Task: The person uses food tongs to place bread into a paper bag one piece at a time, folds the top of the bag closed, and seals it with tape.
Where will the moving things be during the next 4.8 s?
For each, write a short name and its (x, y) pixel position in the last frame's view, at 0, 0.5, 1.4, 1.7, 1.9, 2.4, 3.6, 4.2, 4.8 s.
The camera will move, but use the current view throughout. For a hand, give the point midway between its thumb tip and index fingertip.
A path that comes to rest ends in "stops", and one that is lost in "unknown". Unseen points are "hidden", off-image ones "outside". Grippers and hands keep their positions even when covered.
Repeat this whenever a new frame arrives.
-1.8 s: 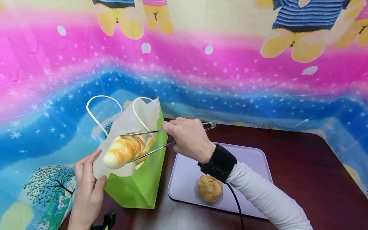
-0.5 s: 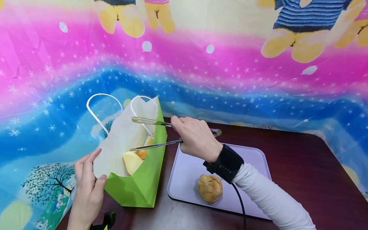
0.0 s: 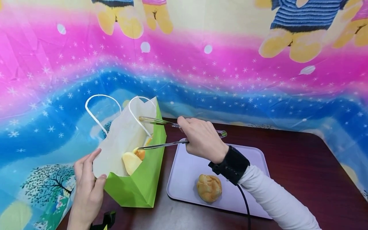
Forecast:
metal food tongs: (180, 134) (190, 136) (201, 147) (204, 149) (206, 150) (209, 155) (219, 170) (225, 176) (232, 182)
right hand: (192, 135) (201, 138) (209, 149) (211, 151) (212, 152) (213, 158) (220, 174) (227, 178) (233, 185)

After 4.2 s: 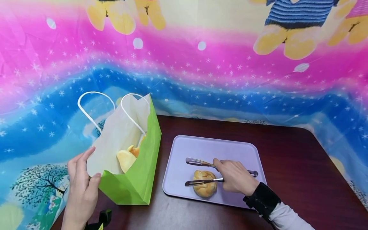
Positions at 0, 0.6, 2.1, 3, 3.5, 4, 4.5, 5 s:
metal food tongs: (219, 173) (226, 179) (234, 188) (236, 182) (238, 178) (237, 174) (235, 168) (233, 162)
round golden bun: (204, 183) (204, 183) (204, 183) (207, 180) (207, 176) (206, 170) (202, 164) (200, 158)
right hand: (221, 176) (227, 182) (234, 190) (236, 184) (237, 181) (238, 177) (236, 169) (235, 164)

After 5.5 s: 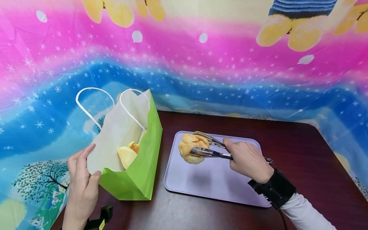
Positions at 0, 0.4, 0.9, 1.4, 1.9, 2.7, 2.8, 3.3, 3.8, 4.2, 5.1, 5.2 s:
metal food tongs: (229, 151) (224, 146) (217, 141) (211, 136) (204, 133) (197, 130) (195, 129) (188, 126) (182, 124) (174, 123) (159, 126) (158, 127)
round golden bun: (194, 148) (187, 142) (179, 137) (173, 133) (165, 130) (157, 128) (156, 127) (148, 125) (141, 122) (131, 122) (117, 129) (117, 132)
right hand: (232, 153) (229, 148) (223, 142) (218, 138) (212, 135) (206, 131) (204, 130) (198, 127) (192, 124) (184, 123) (166, 126) (163, 127)

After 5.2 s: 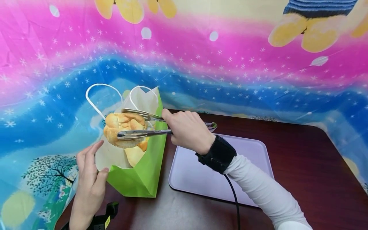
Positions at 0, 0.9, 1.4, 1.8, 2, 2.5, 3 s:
metal food tongs: (167, 126) (165, 131) (164, 132) (176, 129) (191, 128) (240, 133) (271, 150)
round golden bun: (125, 129) (125, 137) hidden hidden hidden hidden hidden
right hand: (172, 126) (172, 131) (171, 132) (188, 131) (200, 130) (244, 140) (274, 158)

